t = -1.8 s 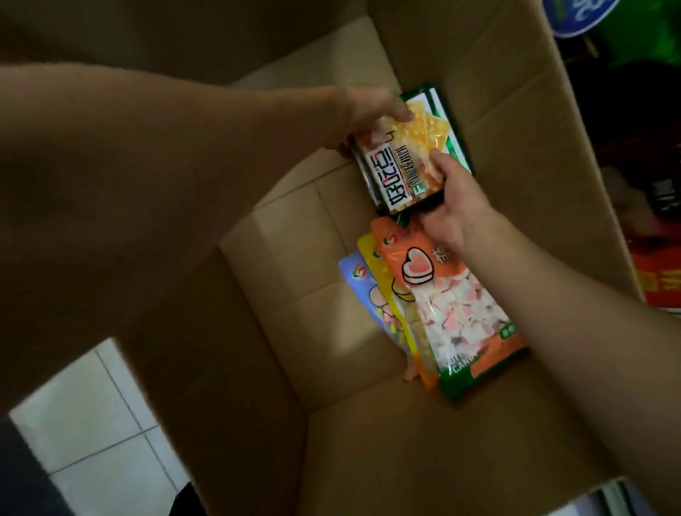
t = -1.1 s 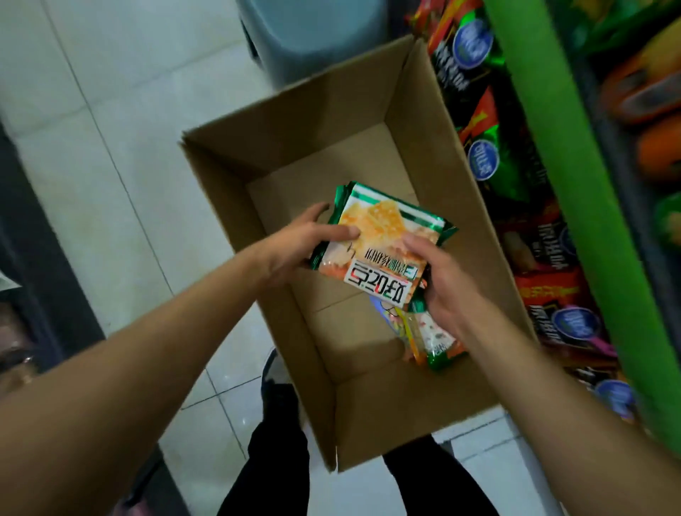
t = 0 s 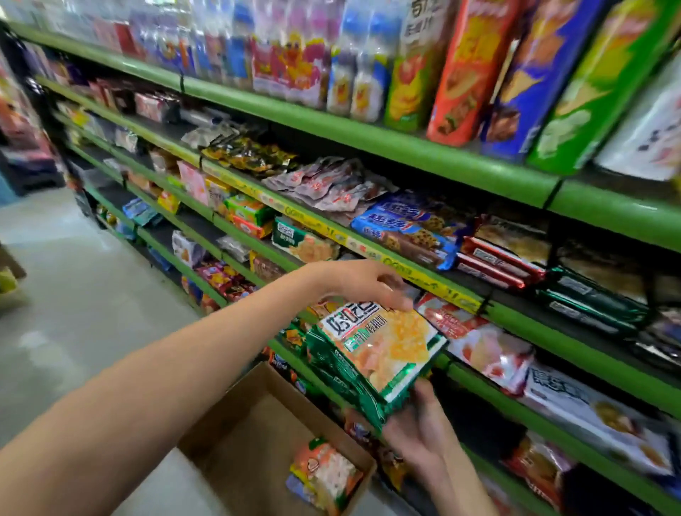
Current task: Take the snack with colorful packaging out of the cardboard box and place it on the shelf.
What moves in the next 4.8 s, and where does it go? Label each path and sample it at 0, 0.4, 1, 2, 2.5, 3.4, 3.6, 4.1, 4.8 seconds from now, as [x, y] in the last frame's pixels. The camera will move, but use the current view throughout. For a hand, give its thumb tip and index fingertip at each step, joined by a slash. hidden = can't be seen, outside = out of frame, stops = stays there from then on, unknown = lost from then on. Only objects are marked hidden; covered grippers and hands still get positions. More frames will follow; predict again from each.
green and orange cracker pack: [381, 340] [589, 359] [641, 378] [644, 372] [640, 373] [648, 374] [646, 375] [635, 367] [619, 343]
green and orange cracker pack: [353, 375] [607, 424] outside outside outside outside outside outside [643, 433]
green and orange cracker pack: [343, 389] [589, 444] [647, 462] [652, 464] [646, 466] [656, 471] [656, 471] [643, 459] hidden
left hand: [415, 304]/[404, 289] [570, 325]/[501, 293] [632, 360]/[593, 349] [626, 313]/[545, 301] [630, 316]/[546, 302] [634, 311]/[548, 297] [637, 311]/[551, 298] [625, 327]/[552, 306] [595, 329]/[580, 308]
right hand: [401, 384]/[363, 363] [578, 415]/[558, 385] [640, 455]/[649, 432] [652, 447]/[637, 425] [661, 451]/[617, 404] [661, 453]/[641, 410] [660, 454]/[633, 410] [658, 448]/[629, 407] [633, 448]/[627, 420]

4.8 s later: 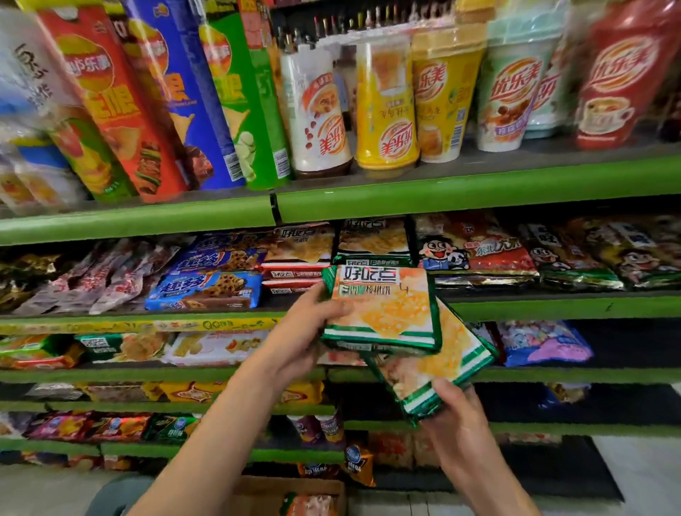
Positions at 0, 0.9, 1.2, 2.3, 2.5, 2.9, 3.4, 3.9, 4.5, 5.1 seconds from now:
green and orange cracker pack: [381, 306] [381, 231] [372, 233] stops
green and orange cracker pack: [434, 362] [459, 366] [453, 365] [350, 353] [353, 352] [346, 344] [347, 343] [352, 344] stops
green and orange cracker pack: hidden hidden hidden [449, 345] [452, 347] [441, 346] [444, 346] [454, 352] [453, 353] [459, 356]
left hand: [355, 309]/[350, 289] [358, 252]/[350, 223] [362, 278]/[354, 254] [306, 340]/[324, 330] [302, 336]/[333, 331] [295, 329]/[331, 327] [299, 327]/[332, 325] [301, 328]/[338, 325] [302, 328]/[338, 323] [307, 329]/[343, 327]
right hand: [427, 385]/[427, 353] [449, 401]/[469, 367] [443, 404]/[455, 370] [440, 378]/[439, 346] [438, 377]/[437, 350] [425, 378]/[426, 353] [426, 379]/[432, 348] [439, 384]/[447, 351] [439, 387]/[446, 360] [440, 393]/[447, 372]

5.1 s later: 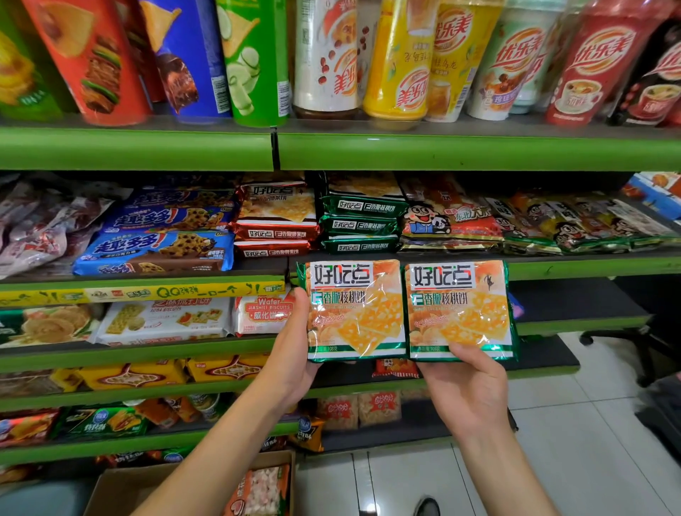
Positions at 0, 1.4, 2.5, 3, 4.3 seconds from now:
green and orange cracker pack: [364, 194] [364, 194] [344, 189] [348, 184] hidden
green and orange cracker pack: [353, 309] [379, 292] [248, 291] [259, 281] [372, 188]
green and orange cracker pack: [460, 309] [435, 295] [314, 305] [326, 297] [370, 203]
left hand: [304, 291]/[335, 289] [356, 291]/[367, 290] [219, 279]/[228, 272] [230, 270]/[238, 261] [362, 163]/[342, 195]
right hand: [440, 344]/[451, 323] [434, 298]/[392, 287] [362, 202]/[363, 178] [371, 177]/[372, 180] [376, 209]/[386, 191]

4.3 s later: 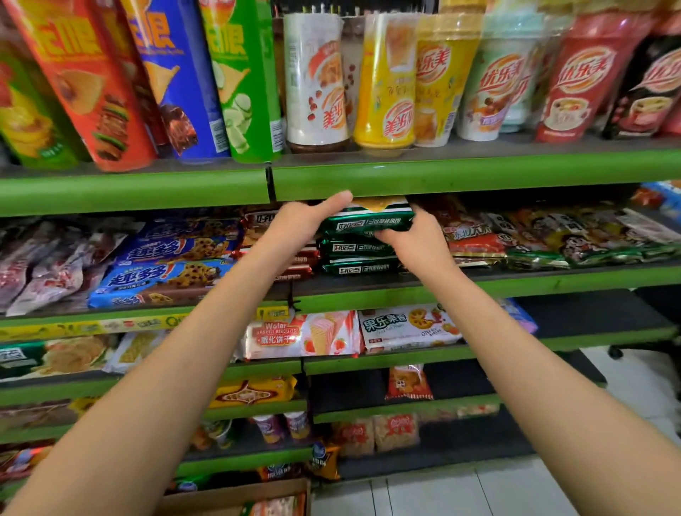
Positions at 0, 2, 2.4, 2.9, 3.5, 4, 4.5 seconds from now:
orange marshmallow bag: [275, 507] [275, 507] [275, 507] [275, 507] [275, 507] [275, 507] outside
left hand: [353, 190]/[339, 220] [333, 191]/[322, 185] [345, 232]/[329, 208] [308, 330]/[309, 319] outside outside outside
right hand: [373, 231]/[381, 214] [373, 185]/[383, 179] [370, 238]/[378, 206] [352, 310]/[347, 298] outside outside [263, 515]/[270, 513]

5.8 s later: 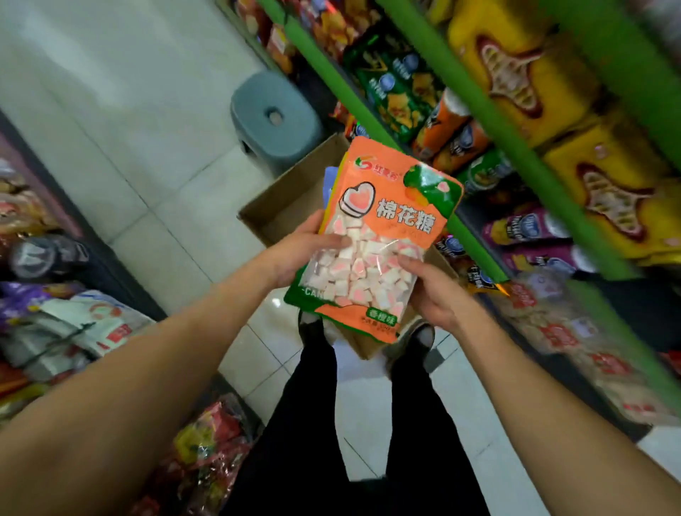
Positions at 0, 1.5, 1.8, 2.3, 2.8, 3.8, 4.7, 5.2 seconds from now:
orange marshmallow bag: [375, 238] outside outside outside outside outside outside outside

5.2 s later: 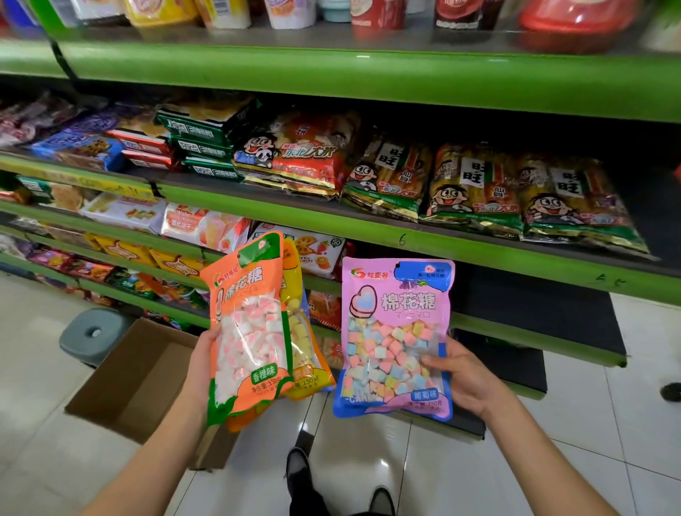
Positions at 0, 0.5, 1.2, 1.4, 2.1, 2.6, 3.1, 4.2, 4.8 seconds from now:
orange marshmallow bag: [249, 328] [248, 332] [237, 329] [231, 326] [280, 319] [312, 334] [316, 337] [475, 285] [472, 290]
yellow marshmallow bag: [302, 338] [303, 339] [295, 344] [293, 340] [341, 333] hidden hidden [322, 338] [349, 327]
blue marshmallow bag: hidden hidden [315, 382] [311, 380] [227, 291] [252, 291] [253, 296] [264, 297] [288, 285]
pink and blue marshmallow bag: [395, 337] [395, 340] [394, 267] [389, 266] [403, 274] stops
left hand: [228, 325]/[250, 323] [225, 327]/[247, 325] [214, 327]/[233, 325] [211, 326]/[230, 324] [250, 312]/[270, 311] [260, 304]/[293, 310] [292, 308]/[305, 308] [284, 313]/[300, 316] [308, 302]/[319, 301]
right hand: [415, 362]/[403, 336] [415, 361]/[404, 339] [419, 261]/[409, 254] [406, 268]/[414, 266] [348, 313]/[345, 317] [337, 346]/[336, 330] [348, 332]/[338, 326] [486, 278]/[499, 275] [408, 325]/[399, 326]

